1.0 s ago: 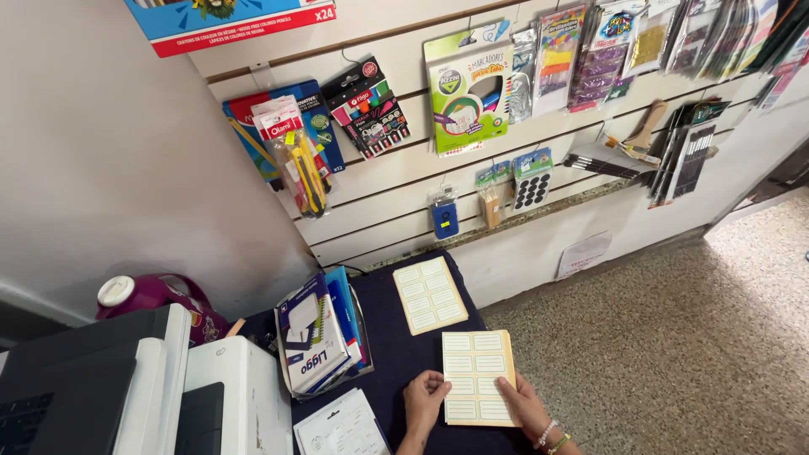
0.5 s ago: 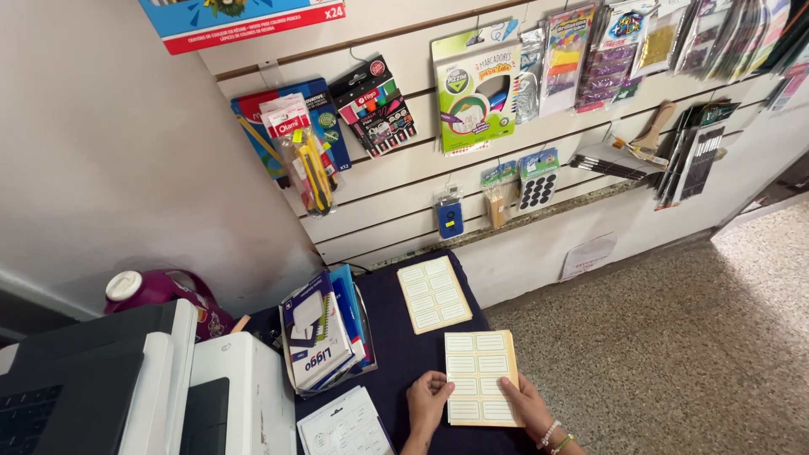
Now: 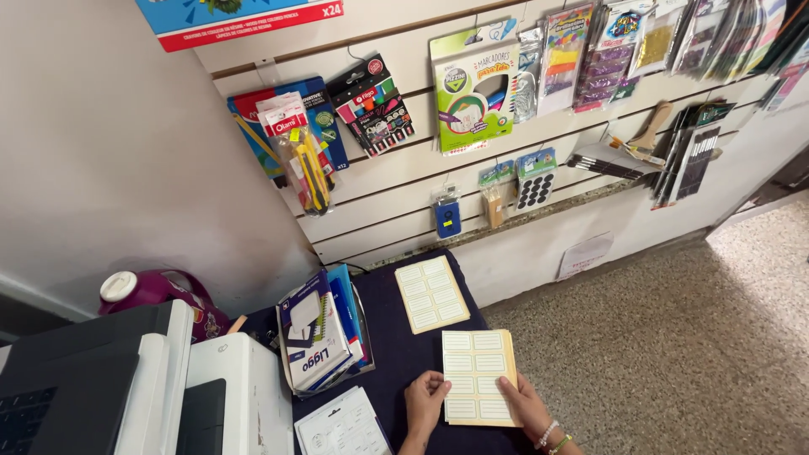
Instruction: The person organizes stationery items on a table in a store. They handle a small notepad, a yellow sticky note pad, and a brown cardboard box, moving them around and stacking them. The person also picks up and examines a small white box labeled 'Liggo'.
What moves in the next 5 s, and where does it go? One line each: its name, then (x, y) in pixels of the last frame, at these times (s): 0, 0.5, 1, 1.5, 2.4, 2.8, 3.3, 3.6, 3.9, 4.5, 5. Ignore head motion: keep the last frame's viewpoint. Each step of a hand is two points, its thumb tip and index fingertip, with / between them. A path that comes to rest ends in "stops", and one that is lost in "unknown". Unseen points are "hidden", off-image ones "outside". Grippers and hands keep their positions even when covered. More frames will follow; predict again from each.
stack of yellow-edged label sheets: (479, 378) (480, 379) (479, 376) (476, 376) (476, 379) (478, 377) (479, 378) (480, 378) (480, 377) (482, 367) (507, 339)
white label sheet: (477, 375) (473, 373) (432, 293) (426, 287) (424, 294) stops
white label sheet: hidden hidden hidden hidden hidden hidden (477, 376) (477, 376) (478, 376) (480, 364) (473, 320)
left hand: (450, 381)/(448, 380) (447, 379)/(446, 378) (411, 303)/(407, 302) (406, 294)/(404, 297) (406, 309)/(400, 319) (425, 346)/(421, 350) (453, 376)/(447, 371) (454, 375)/(448, 372) (454, 375)/(448, 371) (455, 364)/(449, 360) (448, 318)/(445, 321)
right hand: (500, 378)/(492, 370) (498, 377)/(491, 372) (497, 375)/(489, 371) (494, 375)/(487, 370) (494, 379)/(487, 375) (496, 377)/(489, 370) (497, 378)/(490, 370) (498, 377)/(490, 370) (498, 377)/(491, 370) (499, 368)/(492, 363) (511, 336)/(505, 330)

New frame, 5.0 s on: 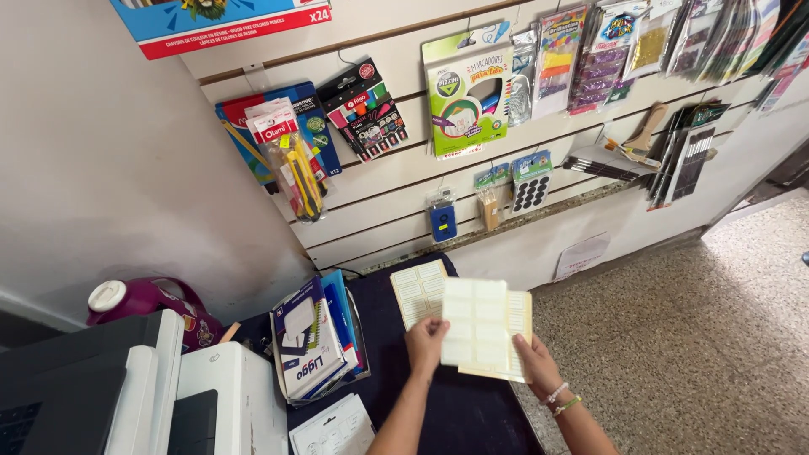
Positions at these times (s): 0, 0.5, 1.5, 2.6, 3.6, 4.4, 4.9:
stack of yellow-edged label sheets: (508, 341) (522, 319) (514, 318) (470, 307) (493, 313) (516, 319) (513, 320)
white label sheet: (474, 322) (425, 283) (426, 293) (410, 283) hidden hidden hidden
white label sheet: hidden hidden hidden (465, 306) (438, 283) (425, 294) (424, 294)
left hand: (449, 321)/(446, 324) (400, 289)/(400, 293) (414, 289)/(404, 287) (448, 305)/(443, 300) (418, 281)/(411, 280) (407, 291)/(402, 305) (405, 293)/(398, 306)
right hand: (513, 338)/(506, 332) (540, 324)/(533, 322) (535, 323)/(527, 315) (486, 304)/(483, 294) (508, 312)/(506, 305) (534, 323)/(528, 314) (531, 322)/(525, 316)

